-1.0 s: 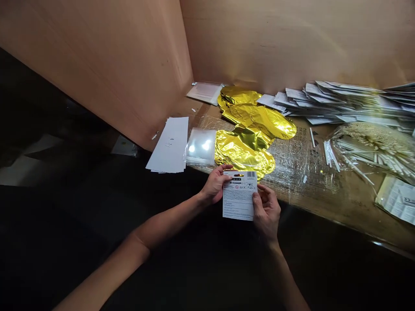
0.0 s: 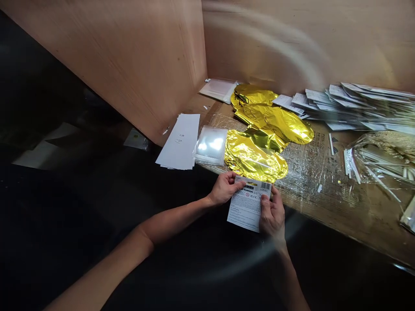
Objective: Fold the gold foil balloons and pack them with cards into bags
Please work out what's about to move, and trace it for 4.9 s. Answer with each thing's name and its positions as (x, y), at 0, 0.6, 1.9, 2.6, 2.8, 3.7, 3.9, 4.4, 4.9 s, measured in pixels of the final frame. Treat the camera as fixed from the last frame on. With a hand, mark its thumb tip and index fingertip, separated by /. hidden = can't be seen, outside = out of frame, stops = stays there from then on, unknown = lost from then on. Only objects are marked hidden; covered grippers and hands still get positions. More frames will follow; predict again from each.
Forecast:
printed white card: (248, 205) (267, 201) (302, 209) (299, 201) (298, 201) (303, 186) (305, 184) (305, 183) (304, 193)
clear plastic bag: (252, 184) (270, 187) (304, 201) (299, 198) (298, 199) (304, 189) (304, 186) (305, 185) (304, 193)
left hand: (248, 184)/(243, 179) (278, 190)/(274, 186) (289, 229)/(307, 215) (288, 219)/(295, 207) (289, 225)/(294, 210) (295, 197)/(294, 198) (296, 190)/(299, 194) (296, 191)/(295, 196) unknown

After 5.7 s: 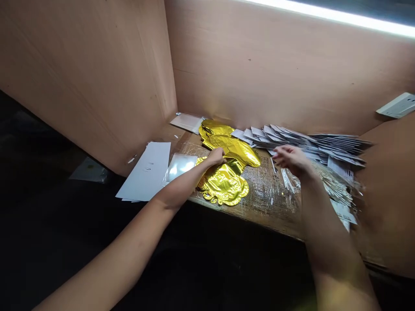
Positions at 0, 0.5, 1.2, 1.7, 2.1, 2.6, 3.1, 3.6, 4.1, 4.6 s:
gold foil balloon: (225, 178) (228, 170) (244, 146) (230, 192) (228, 192) (230, 196) (227, 179) (220, 206) (224, 213) (225, 219)
right hand: (274, 148)/(277, 153) (249, 153)/(251, 157) (269, 133)/(264, 133) (241, 223)/(235, 224) (237, 209)/(236, 214) (235, 211)/(235, 206) (233, 191)/(240, 195) (225, 212)/(232, 223) (227, 213)/(225, 208) (231, 202)/(231, 199)

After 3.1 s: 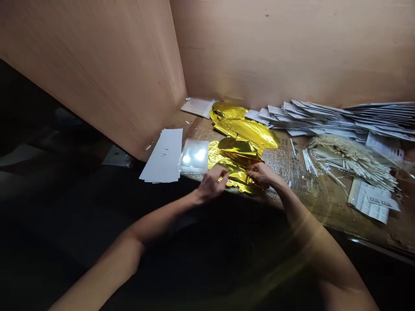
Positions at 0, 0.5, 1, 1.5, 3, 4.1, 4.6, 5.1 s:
gold foil balloon: (240, 161) (233, 186) (237, 193) (238, 198) (233, 196) hidden hidden hidden
printed white card: (163, 155) (163, 155) (163, 155) (163, 155) (163, 153) (233, 208) (239, 179) (226, 171)
left hand: (231, 175)/(231, 174) (236, 183)/(235, 182) (239, 193)/(239, 185) (233, 190)/(237, 184) (154, 154)/(151, 157) (225, 188)/(220, 190) (240, 168)/(236, 163) (226, 162)/(228, 160)
right hand: (247, 173)/(254, 176) (237, 191)/(245, 202) (239, 191)/(237, 187) (244, 182)/(244, 179) (233, 194)/(233, 188) unknown

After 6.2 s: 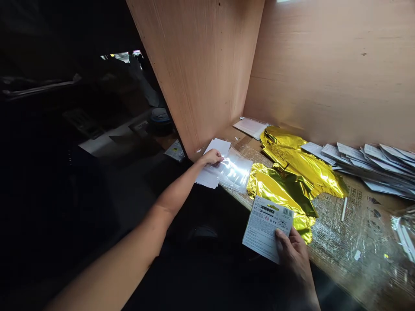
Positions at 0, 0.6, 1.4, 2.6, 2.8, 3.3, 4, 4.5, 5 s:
printed white card: (267, 229) (242, 231) (276, 233) (348, 273) (347, 277) (351, 286) (346, 278) (356, 272) (371, 259)
clear plastic bag: (230, 169) (241, 159) (281, 212) (350, 259) (349, 266) (352, 275) (346, 275) (354, 275) (371, 262)
left hand: (228, 162)/(222, 162) (249, 160)/(247, 172) (282, 218)/(282, 216) (324, 285)/(348, 283) (321, 292)/(349, 290) (323, 303)/(346, 293) (326, 293)/(344, 284) (335, 280)/(339, 270) (350, 264)/(346, 260)
right hand: (276, 226)/(274, 215) (252, 219)/(243, 212) (287, 229)/(283, 229) (351, 294)/(339, 304) (339, 290)/(321, 295) (346, 300)/(333, 288) (338, 307)/(329, 297) (347, 303)/(329, 300) (347, 278)/(332, 260)

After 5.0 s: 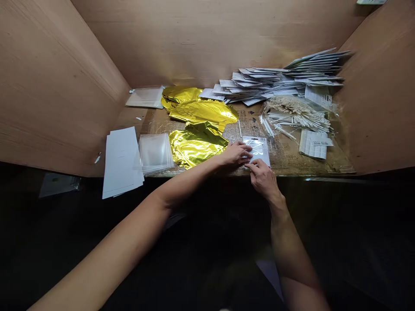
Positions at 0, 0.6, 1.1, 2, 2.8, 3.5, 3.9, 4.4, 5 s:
printed white card: (257, 151) (256, 151) (255, 156) (253, 159) (255, 166) hidden hidden hidden hidden
clear plastic bag: (257, 153) (256, 153) (255, 159) (253, 161) (255, 166) hidden hidden hidden hidden
gold foil balloon: (198, 144) (198, 144) (198, 144) (198, 144) (198, 144) (207, 156) (211, 153) (238, 133) (220, 162)
left hand: (251, 162)/(250, 161) (249, 162)/(250, 161) (247, 168)/(249, 167) (246, 168)/(249, 166) (248, 173)/(250, 171) (205, 131)/(206, 127) (189, 151)/(200, 138) (223, 110)/(224, 113) (209, 176)/(212, 175)
right hand: (252, 171)/(244, 167) (275, 164)/(272, 168) (254, 178)/(250, 179) (264, 218)/(265, 223) (255, 175)/(258, 176) (223, 139)/(230, 147) (232, 141)/(227, 139) (254, 107)/(248, 96) (224, 177)/(220, 178)

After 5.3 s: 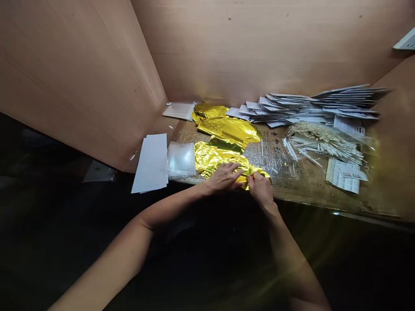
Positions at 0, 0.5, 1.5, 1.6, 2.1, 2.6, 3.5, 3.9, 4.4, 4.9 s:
gold foil balloon: (246, 176) (241, 174) (236, 208) (235, 205) (219, 208) (211, 194) (182, 174) (219, 196) hidden hidden
printed white card: (151, 162) (151, 162) (151, 162) (151, 162) (151, 162) (151, 162) (182, 145) (224, 197) (229, 173) (221, 167)
left hand: (241, 181)/(243, 172) (229, 169)/(226, 173) (232, 203)/(233, 195) (233, 204)/(233, 190) (216, 201)/(222, 203) (167, 177)/(163, 178) (162, 171)/(172, 175) (208, 180)/(212, 183) (227, 164)/(223, 159) (218, 158)/(215, 151)
right hand: (250, 175)/(249, 179) (253, 175)/(254, 180) (244, 191)/(243, 192) (245, 190)/(240, 187) (234, 204)/(230, 201) (223, 191)/(223, 189) (198, 171)/(200, 173) (223, 185)/(226, 189) (239, 164)/(237, 169) (246, 157)/(247, 166)

